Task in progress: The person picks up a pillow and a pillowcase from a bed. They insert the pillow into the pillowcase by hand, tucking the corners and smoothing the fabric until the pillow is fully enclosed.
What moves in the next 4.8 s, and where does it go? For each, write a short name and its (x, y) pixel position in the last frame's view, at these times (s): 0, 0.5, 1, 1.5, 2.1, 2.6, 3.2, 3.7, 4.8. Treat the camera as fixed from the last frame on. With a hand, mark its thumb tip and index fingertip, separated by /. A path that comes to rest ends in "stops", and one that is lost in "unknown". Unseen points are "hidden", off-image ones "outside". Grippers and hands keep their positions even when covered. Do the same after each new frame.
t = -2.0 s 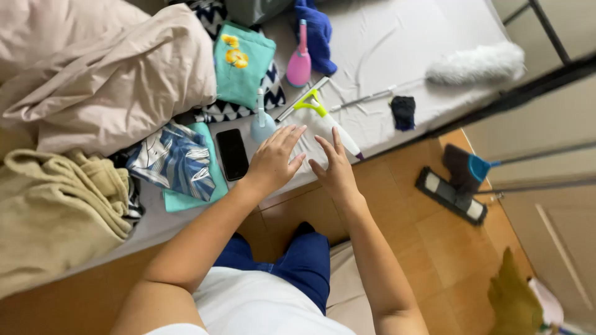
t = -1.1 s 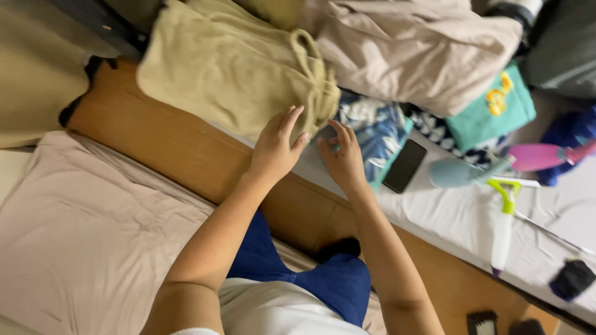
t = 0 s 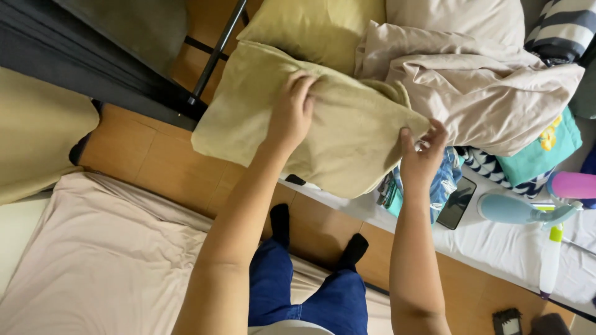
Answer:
folded beige fleece blanket: (312, 121) (295, 119) (291, 134) (343, 134) (437, 168) (533, 218) outside outside outside
left hand: (309, 96)/(313, 78) (288, 186)/(276, 174) (292, 185)/(290, 175) (365, 232)/(359, 199) (468, 278)/(472, 240) outside outside outside outside
right hand: (405, 132)/(429, 121) (320, 109)/(340, 79) (330, 146)/(344, 124) (444, 189)/(456, 161) (569, 314)/(560, 274) outside outside outside outside

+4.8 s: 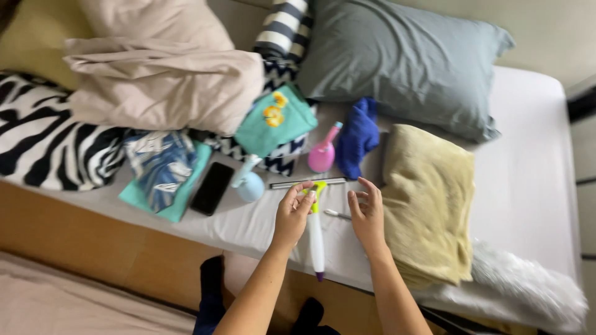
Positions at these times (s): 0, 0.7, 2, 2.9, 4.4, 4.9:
crumpled pale pink sheet: (168, 86) (168, 86) (238, 68) (229, 89) stops
pale pink pillowcase: (154, 20) (154, 20) (154, 20) (154, 20) (154, 20) (150, 48)
left hand: (313, 194)/(314, 185) (58, 150)/(60, 141) (185, 88)/(192, 94) (28, 144)/(32, 141) (29, 111)/(35, 110) (98, 83)/(102, 81)
right hand: (351, 194)/(359, 180) (121, 138)/(135, 129) (201, 61)/(204, 65) (91, 148)/(105, 150) (111, 127)/(119, 129) (148, 110)/(151, 112)

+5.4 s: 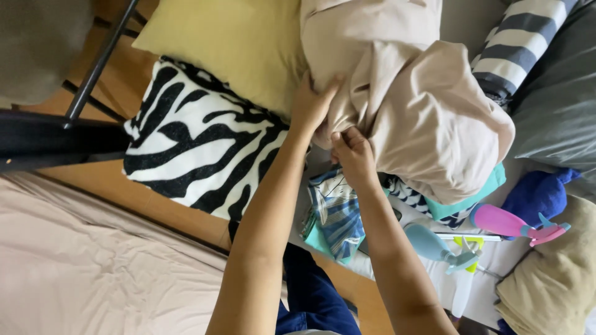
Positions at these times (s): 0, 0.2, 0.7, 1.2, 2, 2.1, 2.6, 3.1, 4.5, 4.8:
crumpled pale pink sheet: (442, 121) (442, 121) (442, 121) (442, 121) (442, 121) (442, 121) (401, 125) (412, 97) outside outside
pale pink pillowcase: (363, 47) (379, 37) (335, 140) (228, 221) (226, 130) (225, 125) (218, 119) (187, 114) (196, 158) (197, 154)
white pillow with teal print: hidden hidden hidden hidden hidden hidden hidden hidden (298, 252) (292, 227)
left hand: (338, 74)/(320, 70) (352, 73)/(346, 64) (199, 212)/(183, 209) outside (294, 223)/(290, 210) (319, 224)/(316, 212) (285, 206)/(263, 189) (232, 192)/(209, 176) (254, 262)/(243, 244) (264, 213)/(265, 197)
right hand: (335, 132)/(334, 138) (342, 129)/(337, 132) (290, 238)/(277, 240) (273, 252)/(278, 235) (348, 198)/(349, 199) (356, 190)/(355, 193) (434, 132)/(415, 133) (438, 103)/(423, 92) (276, 277)/(286, 273) (292, 284)/(293, 272)

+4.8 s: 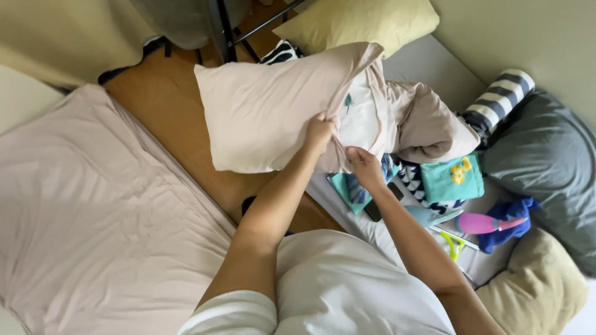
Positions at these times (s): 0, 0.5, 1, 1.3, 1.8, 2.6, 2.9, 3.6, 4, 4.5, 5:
pale pink pillowcase: (279, 112) (300, 106) (355, 114) (334, 115) (306, 132) (321, 131) (311, 129) (314, 149) (326, 187) (390, 229) (477, 283)
white pillow with teal print: (359, 116) (405, 113) (489, 117) (409, 120) (369, 141) (394, 142) (373, 141) (390, 193) (393, 210) (484, 236) (502, 229)
left hand: (335, 118)/(336, 115) (379, 100)/(394, 93) (444, 108)/(469, 94) (359, 127)/(358, 141) (360, 146)/(348, 127) (381, 172)/(389, 160) (364, 155)/(367, 145) (379, 184)/(382, 174) (385, 144)/(384, 133) (372, 145)/(377, 145) (488, 226)/(485, 210)
right hand: (349, 150)/(348, 152) (391, 140)/(399, 145) (469, 162)/(483, 172) (431, 161)/(463, 152) (408, 149)/(402, 147) (420, 105)/(407, 104) (396, 129)/(398, 119) (379, 134)/(385, 128) (393, 166)/(392, 156) (543, 258)/(540, 248) (557, 240)/(561, 234)

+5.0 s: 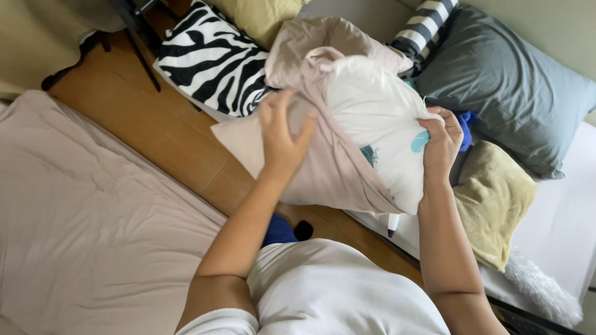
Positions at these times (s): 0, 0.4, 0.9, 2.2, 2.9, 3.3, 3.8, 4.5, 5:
pale pink pillowcase: (312, 167) (279, 174) (239, 177) (281, 154) (301, 163) (296, 166) (378, 239) (501, 295) (488, 276)
white pillow with teal print: (377, 126) (333, 118) (277, 93) (287, 53) (308, 61) (305, 68) (305, 131) (375, 232) (356, 218)
left hand: (310, 108)/(290, 87) (259, 113)/(259, 113) (239, 91)/(228, 56) (259, 7)/(259, 5) outside (260, 25)/(252, 22) (401, 198)/(419, 183) (447, 219)/(434, 231) (335, 198)/(335, 190)
right hand: (426, 122)/(426, 114) (397, 103)/(398, 96) (318, 62)/(321, 49) (350, 91)/(356, 91) (345, 149)/(352, 135) (330, 142)/(332, 134) (376, 185)/(378, 172) (465, 259)/(475, 244) (472, 247)/(476, 245)

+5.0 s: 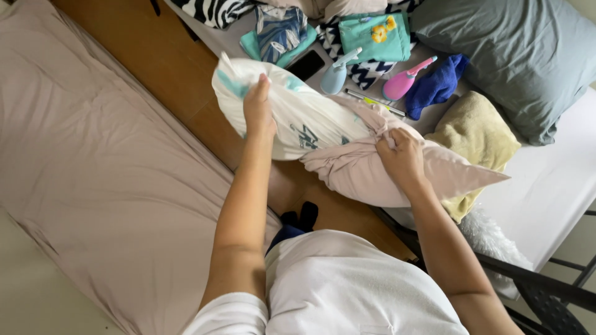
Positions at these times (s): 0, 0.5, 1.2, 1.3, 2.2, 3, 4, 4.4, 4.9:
pale pink pillowcase: (391, 172) (378, 165) (386, 185) (388, 187) (386, 174) (363, 189) (369, 173) (356, 181) (383, 182)
white pillow with teal print: (284, 112) (242, 120) (254, 149) (262, 153) (296, 169) (274, 169) (271, 184) (275, 182) (291, 185)
left hand: (260, 81)/(267, 79) (311, 122)/(313, 109) (335, 154)/(335, 153) (346, 160)/(345, 160) (303, 139)/(301, 142) (324, 150)/(325, 152) (307, 153)/(306, 158) (269, 139)/(279, 145) (339, 177)/(329, 159)
right hand: (380, 141)/(387, 142) (333, 131)/(339, 137) (338, 128)/(351, 122) (346, 137)/(353, 130) (382, 147)/(391, 132) (364, 187)/(373, 165) (346, 185)/(363, 164) (365, 154)/(352, 146) (366, 160)/(346, 147)

